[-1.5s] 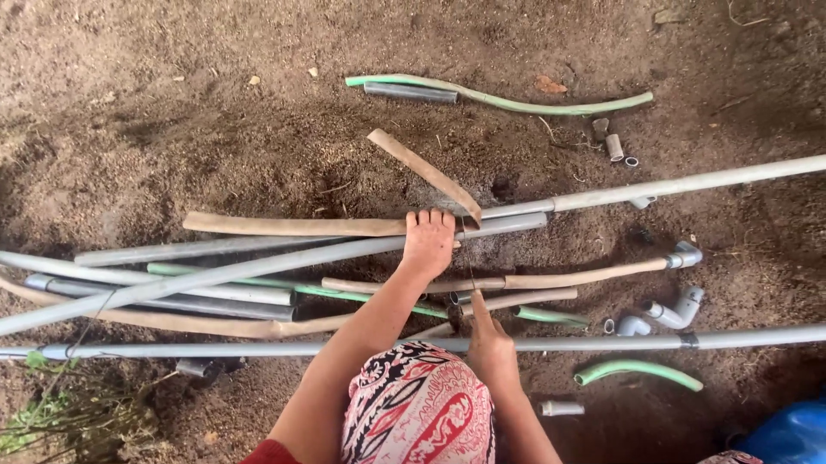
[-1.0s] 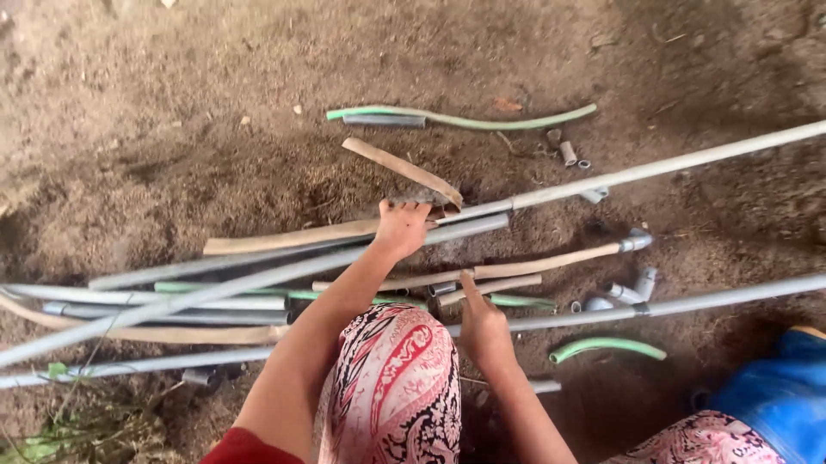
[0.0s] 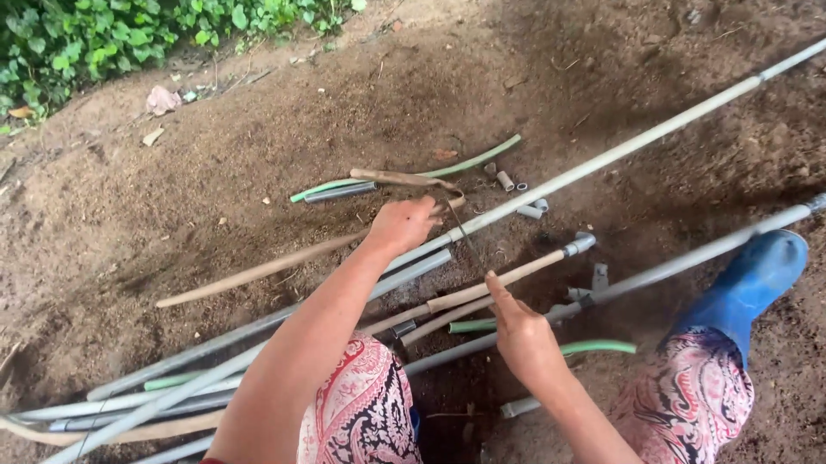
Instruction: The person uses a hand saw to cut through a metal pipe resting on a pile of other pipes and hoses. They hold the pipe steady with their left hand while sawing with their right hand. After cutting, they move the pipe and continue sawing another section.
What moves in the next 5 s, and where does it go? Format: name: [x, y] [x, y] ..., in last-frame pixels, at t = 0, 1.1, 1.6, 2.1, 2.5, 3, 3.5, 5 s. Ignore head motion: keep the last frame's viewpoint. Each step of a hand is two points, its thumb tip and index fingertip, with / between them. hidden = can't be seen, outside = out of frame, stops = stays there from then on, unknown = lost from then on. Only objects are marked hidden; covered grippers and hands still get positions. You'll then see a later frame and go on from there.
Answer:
bent flattened tan pipe: [348, 240] [336, 264] [306, 277] [316, 271] [321, 268] [314, 267] [311, 296] [310, 305]
thin hand saw blade: [469, 242] [447, 243] [433, 245] [451, 250] [441, 252] [431, 245] [407, 290] [384, 299]
left hand: [426, 225]/[429, 222] [426, 241]/[429, 234] [404, 235]/[397, 233] [409, 236]/[400, 236] [419, 241]/[410, 236] [404, 240]/[397, 231] [369, 268]/[367, 268] [374, 288]/[358, 271]
right hand: [499, 311]/[491, 273] [473, 310]/[468, 276] [478, 323]/[455, 275] [482, 321]/[478, 280] [472, 325]/[465, 288] [466, 313]/[452, 280] [437, 340]/[417, 310] [408, 348]/[401, 320]

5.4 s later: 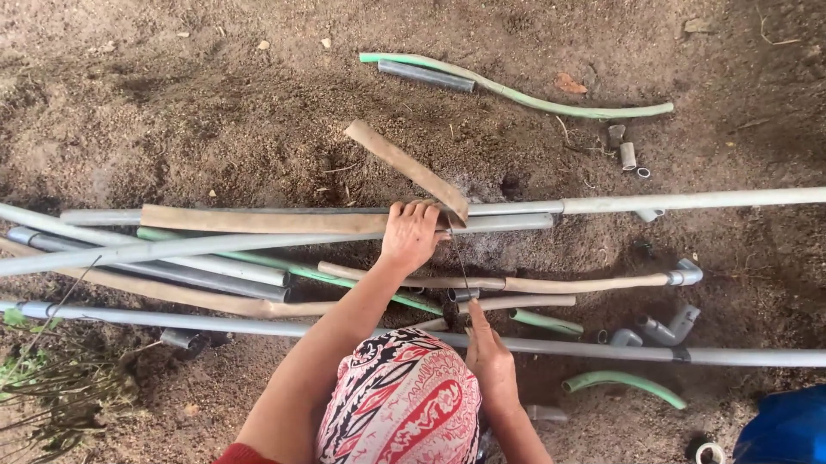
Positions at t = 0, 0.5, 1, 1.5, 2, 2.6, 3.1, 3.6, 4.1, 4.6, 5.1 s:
thin hand saw blade: [462, 268] [467, 265] [460, 257] [459, 261] [459, 259] [454, 245] [449, 240] [455, 252] [454, 234] [450, 233] [450, 243]
left hand: [445, 234]/[435, 210] [443, 239]/[436, 203] [426, 239]/[434, 203] [426, 240]/[434, 203] [424, 241]/[433, 203] [426, 244]/[433, 207] [443, 244]/[433, 211] [443, 242]/[434, 210] [440, 238]/[434, 209] stops
right hand: [470, 337]/[475, 304] [473, 334]/[477, 303] [465, 325]/[469, 294] [466, 328]/[468, 298] [461, 325]/[463, 295] [458, 304]/[459, 274] [454, 298]/[452, 267] [459, 307]/[457, 277] [457, 285]/[456, 256] [455, 281]/[453, 252] [449, 294]/[448, 264]

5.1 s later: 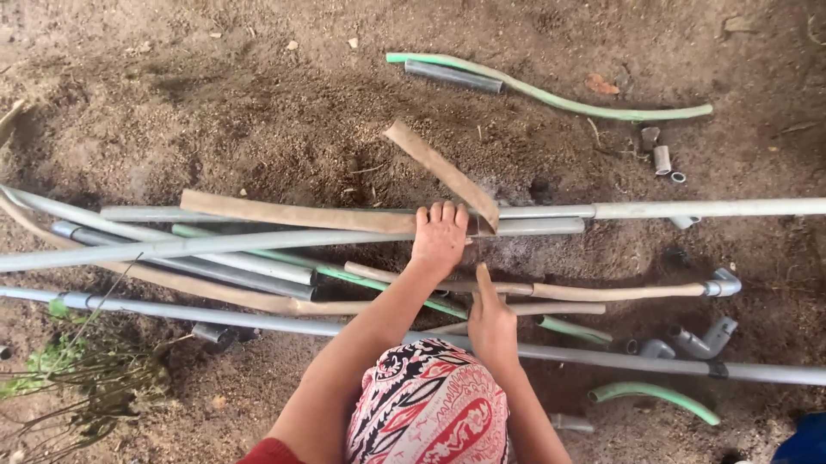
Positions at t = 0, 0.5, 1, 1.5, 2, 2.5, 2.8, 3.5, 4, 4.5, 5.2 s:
right hand: [477, 293]/[477, 263] [480, 298]/[481, 269] [483, 281]/[483, 253] [482, 277]/[482, 249] [483, 290]/[483, 260] [483, 301]/[483, 270] [483, 282]/[483, 252] [482, 273]/[482, 245] [481, 278]/[481, 250] [484, 302]/[484, 272] [484, 279]/[485, 249]

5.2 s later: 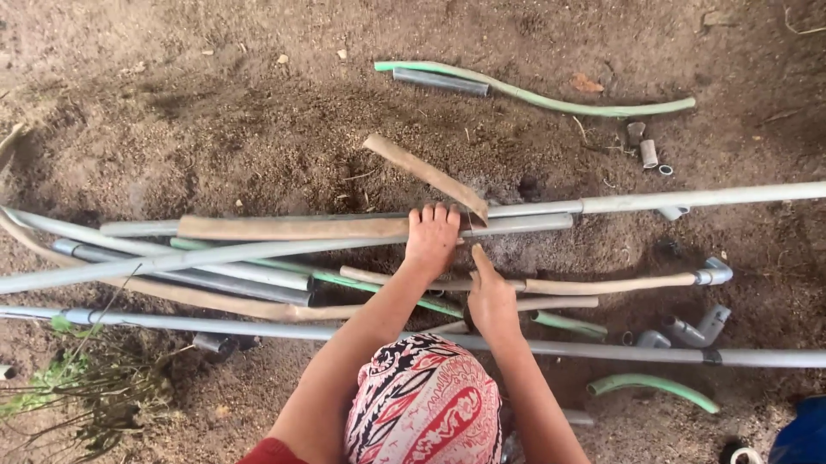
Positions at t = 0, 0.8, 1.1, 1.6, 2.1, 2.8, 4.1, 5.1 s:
right hand: [477, 277]/[476, 248] [481, 280]/[478, 251] [478, 300]/[477, 268] [478, 289]/[476, 259] [478, 298]/[476, 268] [474, 282]/[473, 254] [478, 297]/[478, 266] [478, 281]/[477, 253]

